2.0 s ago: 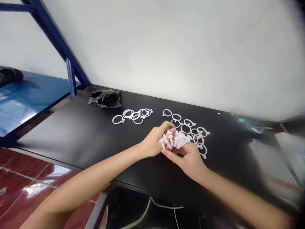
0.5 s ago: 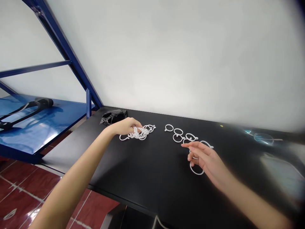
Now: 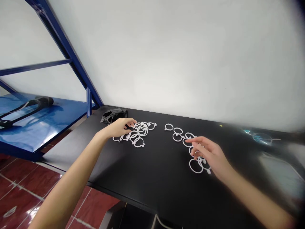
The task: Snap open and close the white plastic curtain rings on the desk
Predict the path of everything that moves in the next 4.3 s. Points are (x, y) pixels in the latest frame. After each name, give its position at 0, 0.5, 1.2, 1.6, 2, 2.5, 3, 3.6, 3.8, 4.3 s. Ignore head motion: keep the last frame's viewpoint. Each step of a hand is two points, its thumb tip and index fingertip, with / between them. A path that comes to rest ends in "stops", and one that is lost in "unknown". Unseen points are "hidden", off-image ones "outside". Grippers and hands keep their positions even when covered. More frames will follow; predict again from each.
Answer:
bunch of white curtain rings: hidden (176, 131) (191, 136) (190, 137) (190, 132) (183, 135) (178, 138) (172, 140) (171, 141) (166, 138)
left hand: (133, 130)/(137, 124) (166, 129)/(172, 129) (190, 141)/(188, 143) (187, 145)/(187, 143) (182, 142)/(179, 144) (171, 131)/(171, 140) (173, 135)/(177, 137) (176, 141)/(175, 139) (175, 140)/(173, 140) (171, 134)/(171, 134)
right hand: (193, 142)/(190, 142) (178, 133)/(178, 134) (190, 135)/(191, 137) (194, 141)/(190, 136) (193, 137)/(190, 131) (183, 140)/(179, 132) (177, 145)/(175, 134) (178, 141)/(176, 139) (179, 140)/(179, 140) (182, 139)/(178, 141)

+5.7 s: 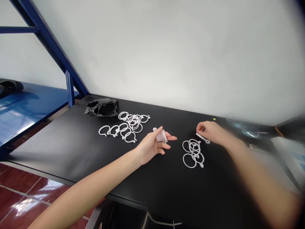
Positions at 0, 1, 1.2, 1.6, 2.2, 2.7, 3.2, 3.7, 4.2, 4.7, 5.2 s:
bunch of white curtain rings: (161, 135) (167, 138) (167, 138) (167, 138) (166, 138) (167, 137) (173, 143) (174, 155) (172, 154) (170, 150) (171, 159)
left hand: (163, 127)/(169, 136) (166, 127)/(181, 138) (166, 128)/(178, 136) (164, 127)/(179, 136) (164, 126)/(178, 135) (175, 137)/(179, 139) (182, 156)/(182, 159) (185, 152)/(192, 164) (185, 166)/(186, 168) (180, 160)/(176, 172) (176, 179)/(169, 179)
right hand: (197, 132)/(198, 135) (179, 135)/(179, 137) (187, 132)/(188, 134) (190, 138)/(191, 139) (181, 132)/(181, 134) (175, 136)/(177, 140) (172, 150)/(166, 145) (169, 150)/(159, 148) (177, 135)/(161, 136) (178, 161)/(166, 144) (175, 175)/(173, 154)

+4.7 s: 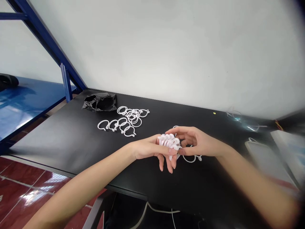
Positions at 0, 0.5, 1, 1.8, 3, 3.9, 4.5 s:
bunch of white curtain rings: (169, 143) (170, 151) (172, 140) (175, 136) (166, 144) stops
left hand: (179, 152)/(175, 164) (174, 170)/(168, 170) (178, 154)/(177, 143) (170, 139)/(178, 126) (173, 147)/(177, 143) (168, 145)/(171, 141) (167, 149)/(174, 141)
right hand: (177, 154)/(165, 137) (174, 167)/(172, 147) (173, 147)/(173, 136) (170, 149)/(170, 139) (168, 137)/(164, 154) (164, 138)/(163, 151) (167, 143)/(162, 157)

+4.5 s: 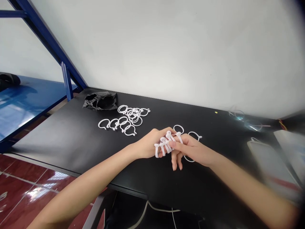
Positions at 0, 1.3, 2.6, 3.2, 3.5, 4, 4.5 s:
bunch of white curtain rings: (168, 143) (168, 142) (168, 142) (169, 138) (171, 144) (170, 139) (173, 134)
left hand: (168, 148)/(176, 141) (169, 141)/(168, 140) (171, 148)/(177, 134) (164, 141)/(163, 148) (169, 145)/(168, 152) (170, 142)/(172, 132) (165, 134)/(162, 143)
right hand: (168, 142)/(163, 157) (169, 142)/(173, 148) (163, 152)/(164, 154) (172, 138)/(173, 156) (175, 146)/(176, 164) (161, 153)/(163, 151) (169, 138)/(174, 154)

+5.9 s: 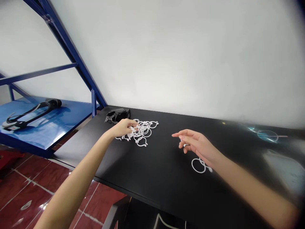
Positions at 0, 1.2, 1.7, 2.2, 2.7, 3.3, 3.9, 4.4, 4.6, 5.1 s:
small bunch of white curtain rings: hidden (202, 159) (200, 155) (194, 153) (193, 150) (186, 147) (200, 159) (199, 163) (197, 160) (198, 157)
right hand: (179, 134)/(175, 136) (203, 159)/(203, 153) (201, 156)/(200, 153) (198, 153)/(201, 157) (198, 150)/(198, 152) (198, 154)/(198, 152) (191, 161)/(182, 155) (193, 162)/(183, 150) (195, 161)/(189, 157) (194, 169)/(197, 162)

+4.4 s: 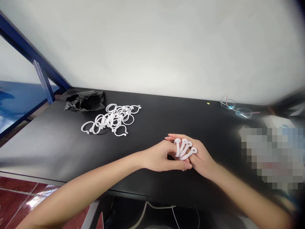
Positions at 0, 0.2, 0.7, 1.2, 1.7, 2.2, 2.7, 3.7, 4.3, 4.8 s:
small bunch of white curtain rings: (185, 149) (183, 145) (184, 143) (177, 149) (176, 146) (180, 155) (178, 147) (181, 151) (188, 131) (187, 132)
left hand: (193, 170)/(190, 171) (193, 156)/(186, 167) (185, 151)/(180, 143) (175, 147)/(175, 145) (173, 145)/(179, 139) (179, 153)/(184, 148) (175, 146)/(182, 140) (177, 148)/(172, 154) (93, 114)/(97, 109) (116, 122)/(118, 109)
right hand: (179, 148)/(169, 136) (181, 147)/(175, 143) (179, 156)/(183, 148) (172, 150)/(175, 165) (174, 147)/(173, 163) (182, 161)/(186, 179) (180, 152)/(184, 173) (184, 154)/(183, 174) (188, 131)/(183, 140) (186, 133)/(182, 142)

